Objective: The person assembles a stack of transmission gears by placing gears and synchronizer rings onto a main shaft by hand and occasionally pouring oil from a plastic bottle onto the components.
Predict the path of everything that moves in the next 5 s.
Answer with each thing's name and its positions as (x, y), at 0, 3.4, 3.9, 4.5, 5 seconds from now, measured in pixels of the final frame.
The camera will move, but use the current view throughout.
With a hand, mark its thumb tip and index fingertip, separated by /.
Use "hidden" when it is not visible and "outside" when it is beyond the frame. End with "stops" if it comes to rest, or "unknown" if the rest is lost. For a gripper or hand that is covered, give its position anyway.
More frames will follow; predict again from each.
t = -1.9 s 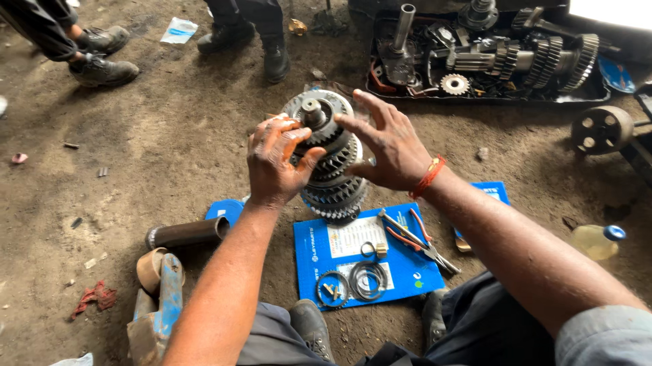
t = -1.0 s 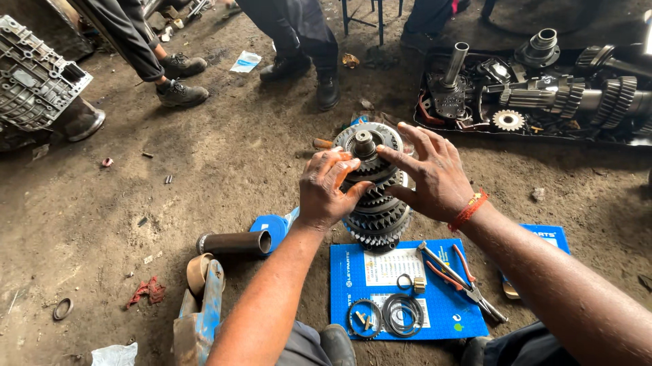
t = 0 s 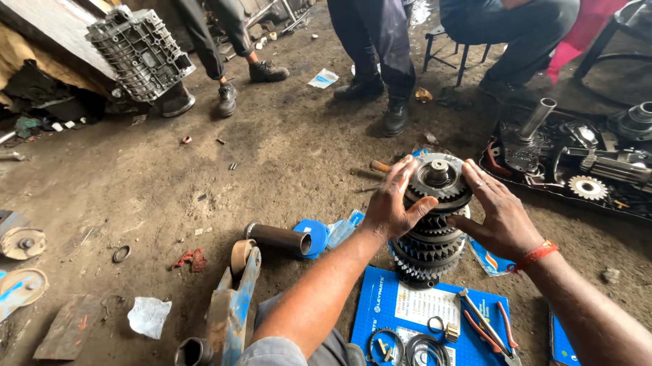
transmission shaft with stacked gears: (432, 219) hidden (423, 222) (427, 214) (431, 202)

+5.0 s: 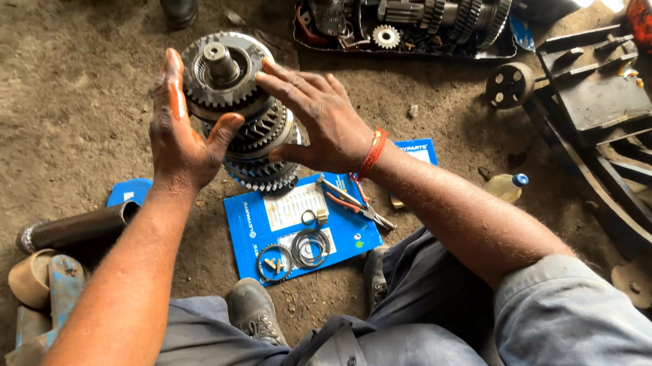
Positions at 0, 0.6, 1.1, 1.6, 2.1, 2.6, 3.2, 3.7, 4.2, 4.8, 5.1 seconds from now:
transmission shaft with stacked gears: (244, 117) (255, 119) (260, 119) (258, 119) (254, 121) stops
left hand: (244, 123)/(168, 60) (244, 130)/(183, 63) (245, 129)/(187, 67) (244, 129)/(185, 68) (243, 131)/(186, 68) (245, 131)/(189, 70) (245, 129)/(190, 68) (245, 128)/(189, 67) (246, 127)/(191, 69) (244, 129)/(188, 66) (246, 129)/(186, 65)
right hand: (277, 162)/(260, 72) (289, 161)/(265, 77) (292, 154)/(268, 76) (291, 154)/(265, 77) (292, 153)/(264, 79) (293, 155)/(262, 80) (289, 156)/(262, 79) (292, 157)/(264, 77) (292, 155)/(262, 78) outside outside

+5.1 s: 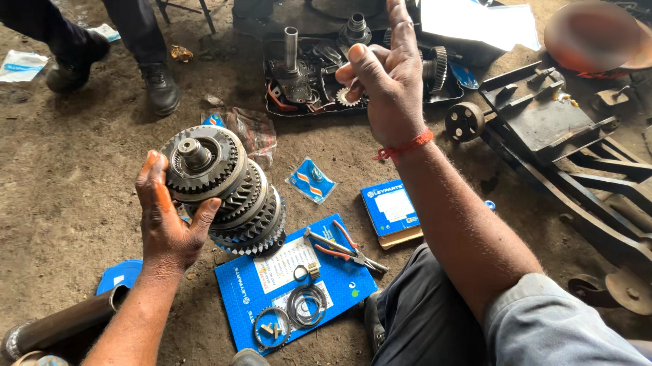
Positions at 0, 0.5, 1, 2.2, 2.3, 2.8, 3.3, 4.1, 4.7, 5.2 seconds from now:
right hand: (352, 50)/outside (348, 57)/outside (345, 62)/(390, 1) (346, 65)/outside (345, 66)/(388, 1) (341, 69)/outside (335, 72)/(377, 5) (332, 82)/(366, 13) (327, 88)/(352, 20) (324, 95)/(347, 25)

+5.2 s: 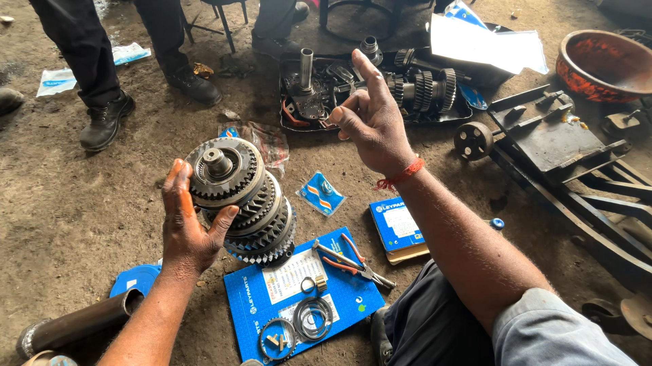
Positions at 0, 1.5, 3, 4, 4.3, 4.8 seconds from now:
right hand: (337, 113)/(361, 51) (326, 127)/(339, 66) (353, 98)/(406, 21) (343, 109)/(352, 46) (317, 147)/(317, 134) (317, 178)/(316, 152)

